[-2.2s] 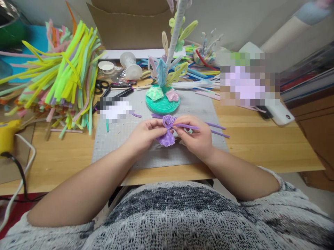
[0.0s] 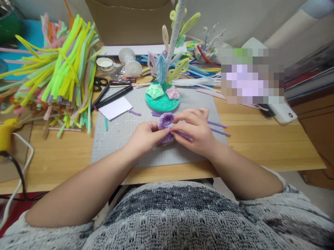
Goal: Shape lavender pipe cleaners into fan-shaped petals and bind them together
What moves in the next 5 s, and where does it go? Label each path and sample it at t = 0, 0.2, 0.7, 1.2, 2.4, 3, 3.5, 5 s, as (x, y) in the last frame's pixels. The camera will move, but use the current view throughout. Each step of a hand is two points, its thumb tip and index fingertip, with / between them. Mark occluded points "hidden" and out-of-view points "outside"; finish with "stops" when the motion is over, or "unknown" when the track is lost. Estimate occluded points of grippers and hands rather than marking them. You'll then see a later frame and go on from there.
lavender pipe cleaner fan piece: (166, 128) (168, 128) (164, 121) (161, 122) (161, 124) (161, 124) (162, 124) (163, 126)
left hand: (173, 130)/(168, 136) (174, 131)/(170, 135) (170, 126)/(169, 127) (172, 126)/(170, 124) (174, 128)/(169, 125) (174, 128)/(168, 125) (174, 129)/(169, 123) (172, 132)/(169, 130)
right hand: (173, 131)/(171, 132) (173, 130)/(174, 132) (175, 124)/(180, 126) (174, 127)/(177, 130) (176, 126)/(179, 124) (178, 126)/(181, 125) (178, 127)/(183, 126) (173, 130)/(170, 130)

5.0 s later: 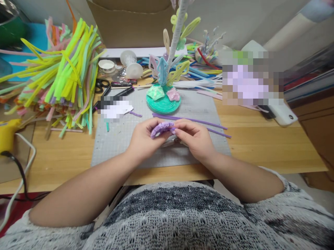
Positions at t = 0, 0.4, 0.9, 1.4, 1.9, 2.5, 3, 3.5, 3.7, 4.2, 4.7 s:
lavender pipe cleaner fan piece: (163, 128) (164, 129) (160, 126) (163, 121) (159, 117) (162, 121) (164, 120) (165, 124) (166, 122) (165, 124) (164, 121)
left hand: (173, 133)/(169, 131) (170, 135)/(169, 133) (173, 132)/(168, 127) (173, 129)/(172, 128) (170, 125)/(166, 126) (173, 127)/(171, 128) (174, 128)/(172, 123) (174, 131)/(171, 127) (173, 128)/(172, 124) (171, 127)/(169, 127) (171, 124)/(168, 125)
right hand: (173, 131)/(171, 131) (172, 136)/(170, 134) (182, 137)/(180, 140) (182, 133)/(180, 135) (177, 132)/(177, 133) (174, 129)/(177, 135) (173, 128)/(174, 131) (173, 129)/(174, 131) (173, 128)/(176, 131) (172, 131)/(177, 136) (179, 123)/(174, 123)

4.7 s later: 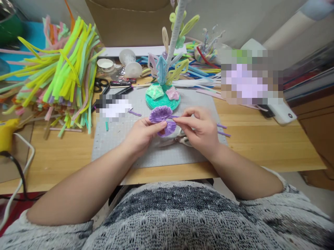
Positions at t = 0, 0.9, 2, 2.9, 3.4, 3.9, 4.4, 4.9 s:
lavender pipe cleaner fan piece: (163, 120) (177, 146) (173, 149) (173, 153) (169, 151) (175, 116) (166, 139) (171, 131)
left hand: (170, 123)/(167, 124) (173, 144)/(179, 139) (175, 145)/(180, 139) (174, 141)/(172, 139) (172, 140)/(164, 144) (172, 132)/(171, 118) (175, 139)/(173, 136) (173, 131)/(170, 132)
right hand: (178, 122)/(173, 122) (183, 135)/(185, 129) (184, 141)/(182, 140) (186, 144)/(181, 152) (183, 143)/(177, 149) (183, 125)/(184, 127) (180, 136)/(174, 133) (174, 136)/(177, 133)

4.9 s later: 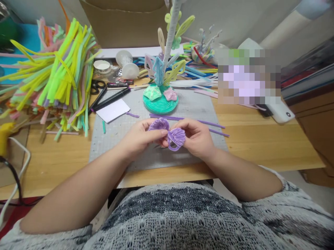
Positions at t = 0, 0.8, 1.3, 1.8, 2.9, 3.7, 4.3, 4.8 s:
lavender pipe cleaner fan piece: (168, 133) (169, 134) (167, 134) (165, 135) (165, 132) (161, 130) (161, 125) (165, 123)
left hand: (171, 133)/(168, 134) (170, 135)/(168, 134) (170, 133)/(167, 129) (171, 136)/(165, 135) (170, 134)/(161, 134) (167, 136)/(159, 132) (169, 131)/(164, 130) (169, 128)/(166, 125)
right hand: (171, 138)/(174, 135) (172, 131)/(174, 128) (168, 132)/(172, 129) (169, 132)/(171, 130) (169, 130)/(172, 128) (168, 131)/(169, 133) (169, 135)/(167, 136) (167, 129)/(168, 129)

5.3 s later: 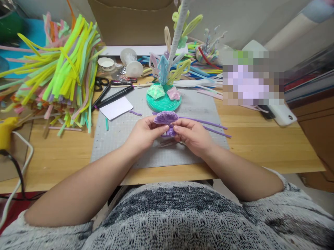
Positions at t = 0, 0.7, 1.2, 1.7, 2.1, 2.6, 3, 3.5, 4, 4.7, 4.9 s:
lavender pipe cleaner fan piece: (166, 122) (169, 116) (167, 118) (167, 120) (168, 120) (168, 121) (166, 120) (169, 120) (168, 122) (168, 129) (167, 128)
left hand: (175, 128)/(173, 123) (170, 131)/(171, 130) (169, 131)/(169, 133) (167, 126)/(164, 132) (168, 126)/(166, 131) (170, 128)/(168, 133) (166, 128)/(163, 131) (168, 127)/(166, 131) (167, 127)/(166, 131) (168, 127)/(168, 125) (170, 125)/(162, 125)
right hand: (172, 129)/(171, 129) (172, 126)/(173, 125) (172, 126)/(173, 126) (173, 128)/(172, 129) (171, 126)/(173, 129) (172, 127)/(174, 130) (170, 129)/(170, 131) (171, 127)/(173, 129) (169, 131)/(174, 132) (174, 130)/(173, 128) (177, 124)/(175, 122)

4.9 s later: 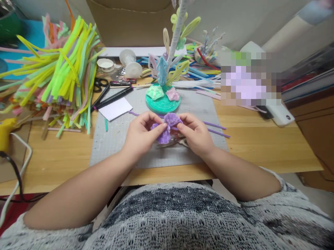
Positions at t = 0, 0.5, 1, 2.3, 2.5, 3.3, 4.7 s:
lavender pipe cleaner fan piece: (166, 128) (170, 133) (169, 134) (170, 141) (171, 143) (171, 137) (171, 133)
left hand: (169, 125)/(161, 126) (172, 127)/(165, 130) (170, 127)/(164, 130) (170, 130)/(169, 130) (169, 133)/(167, 135) (168, 127)/(166, 125) (167, 129)/(167, 129)
right hand: (176, 125)/(174, 123) (172, 126)/(173, 126) (168, 129)/(170, 131) (168, 134)/(171, 139) (168, 135)/(172, 141) (169, 127)/(172, 133) (177, 123)/(167, 118)

